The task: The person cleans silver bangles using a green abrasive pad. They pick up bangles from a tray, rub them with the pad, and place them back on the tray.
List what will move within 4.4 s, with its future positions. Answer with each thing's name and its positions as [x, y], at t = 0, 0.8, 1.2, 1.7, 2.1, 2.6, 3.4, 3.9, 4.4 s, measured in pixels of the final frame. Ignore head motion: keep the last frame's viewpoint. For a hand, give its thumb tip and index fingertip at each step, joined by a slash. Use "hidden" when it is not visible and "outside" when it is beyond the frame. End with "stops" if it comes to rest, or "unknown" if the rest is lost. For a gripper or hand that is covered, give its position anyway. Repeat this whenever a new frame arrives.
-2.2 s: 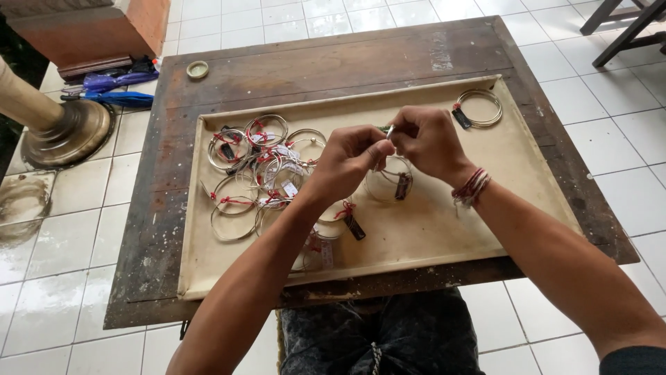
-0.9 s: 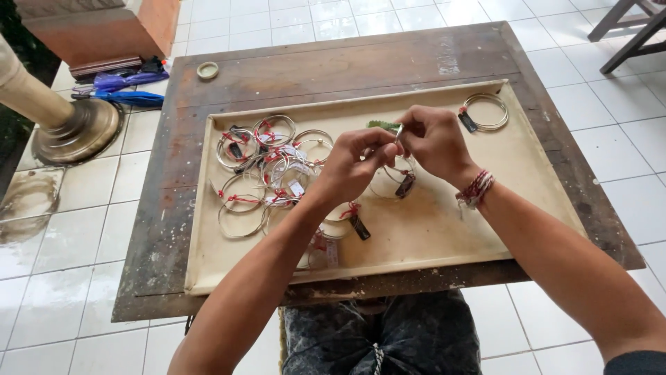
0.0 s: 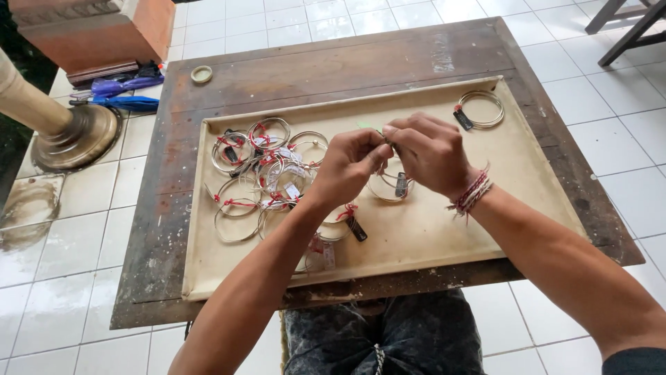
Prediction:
bunch of silver bangles with red tie and black tag: [389, 175] [400, 148] [402, 145] [406, 145] [404, 150] [400, 149] [394, 151] [399, 154] [401, 159]
green abrasive pad: [375, 128] [396, 111] [394, 112] [392, 116] [393, 116] [390, 111] [388, 117] stops
left hand: [389, 146]/[390, 156] [367, 119]/[375, 122] [388, 147]/[376, 129] [382, 130]/[393, 142] [385, 146]/[384, 152] [367, 121]/[374, 135] [408, 158]/[406, 144] [389, 158]/[391, 140] [397, 162]/[394, 154]
right hand: [389, 129]/[383, 136] [408, 106]/[413, 113] [404, 107]/[411, 114] [406, 109]/[410, 111] [406, 109]/[411, 111] [403, 112]/[403, 106] [395, 113]/[397, 103] [401, 111]/[402, 109] [399, 109]/[401, 110]

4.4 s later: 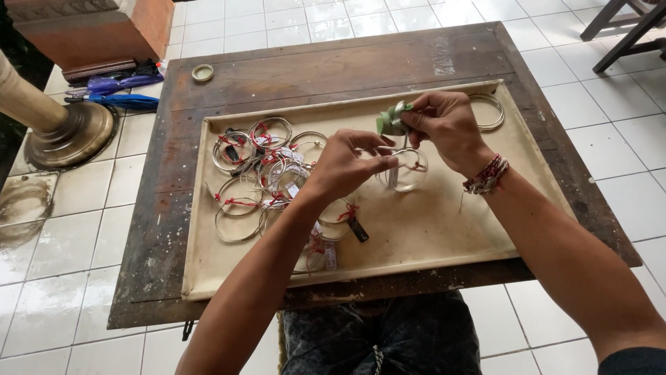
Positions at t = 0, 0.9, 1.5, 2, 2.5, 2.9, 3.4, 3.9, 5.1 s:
bunch of silver bangles with red tie and black tag: [403, 160] [407, 169] [403, 146] [390, 147] [384, 148] [389, 149] [390, 154] [391, 147] [370, 153]
green abrasive pad: [391, 121] [387, 137] [390, 116] [428, 119] [420, 114] [413, 114] [383, 121] [405, 129] [394, 146]
left hand: [400, 163]/[396, 156] [419, 171]/[418, 172] [391, 135]/[400, 152] [387, 135]/[394, 146] [391, 142]/[383, 155] [394, 147]/[391, 149] [393, 140]/[392, 148] [383, 129]/[393, 141] [364, 118]/[353, 142]
right hand: [401, 111]/[403, 112] [396, 131]/[399, 126] [413, 115]/[407, 114] [427, 100]/[417, 98] [436, 101]/[429, 101] [431, 103]/[423, 96] [394, 134]/[392, 131] [410, 129]/[411, 126] [404, 145]/[406, 140]

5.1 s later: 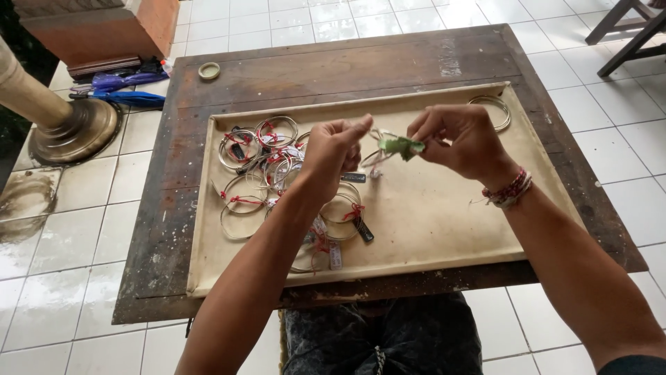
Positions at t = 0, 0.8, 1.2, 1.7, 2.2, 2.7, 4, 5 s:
bunch of silver bangles with red tie and black tag: [376, 153] [384, 149] [386, 151] [390, 165] [387, 167] [385, 169] [373, 137] [383, 147]
green abrasive pad: [401, 146] [411, 132] [412, 131] [409, 136] [409, 148] [400, 161] [401, 155] [413, 155]
left hand: [371, 118]/[359, 142] [369, 123]/[366, 139] [363, 146]/[366, 128] [372, 170]/[375, 165] [375, 119]/[389, 151] [388, 129]/[389, 151] [383, 126]/[390, 135] [399, 146]/[395, 127]
right hand: [410, 145]/[412, 140] [424, 131]/[427, 124] [426, 128]/[428, 120] [421, 133]/[425, 125] [421, 142]/[422, 137] [414, 162]/[417, 158] [406, 141]/[395, 141] [409, 134]/[410, 145]

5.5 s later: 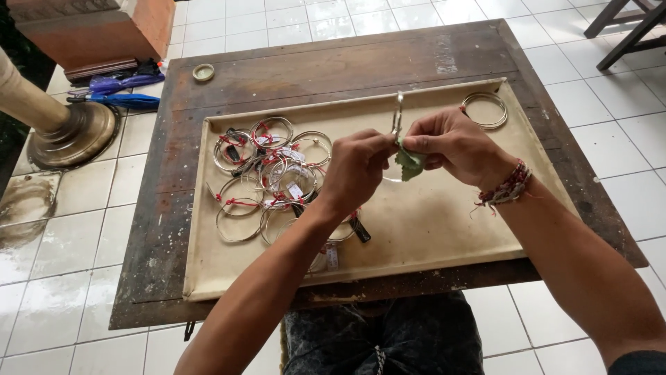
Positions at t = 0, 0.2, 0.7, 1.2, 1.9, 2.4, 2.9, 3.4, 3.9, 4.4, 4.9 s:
bunch of silver bangles with red tie and black tag: [394, 141] [378, 126] [377, 127] [378, 130] [381, 165] [383, 164] [383, 159] [385, 162] [391, 168] [381, 156] [379, 161]
left hand: [390, 146]/[402, 149] [376, 131]/[386, 128] [373, 131]/[384, 127] [374, 127]/[372, 115] [383, 136]/[379, 142] [380, 131]/[383, 145] [381, 132]/[377, 129] [380, 149]/[382, 141] [379, 148]/[384, 143] [380, 135]/[378, 111] [372, 137]/[385, 134]

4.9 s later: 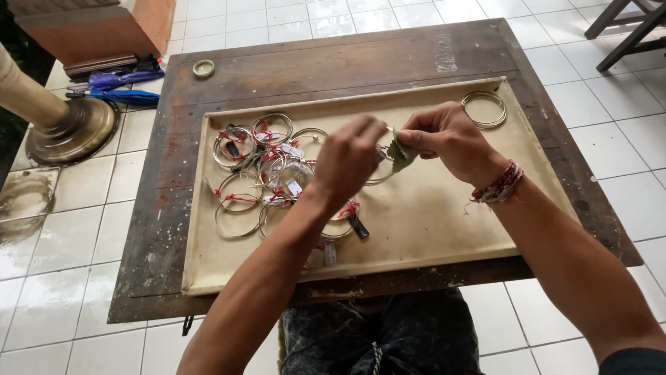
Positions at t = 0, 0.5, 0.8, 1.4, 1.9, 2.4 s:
left hand: [373, 134]/[385, 131] [364, 121]/[372, 121] [373, 138]/[383, 133] [375, 137]/[387, 134] [375, 140]/[386, 137] [380, 134]/[375, 113]

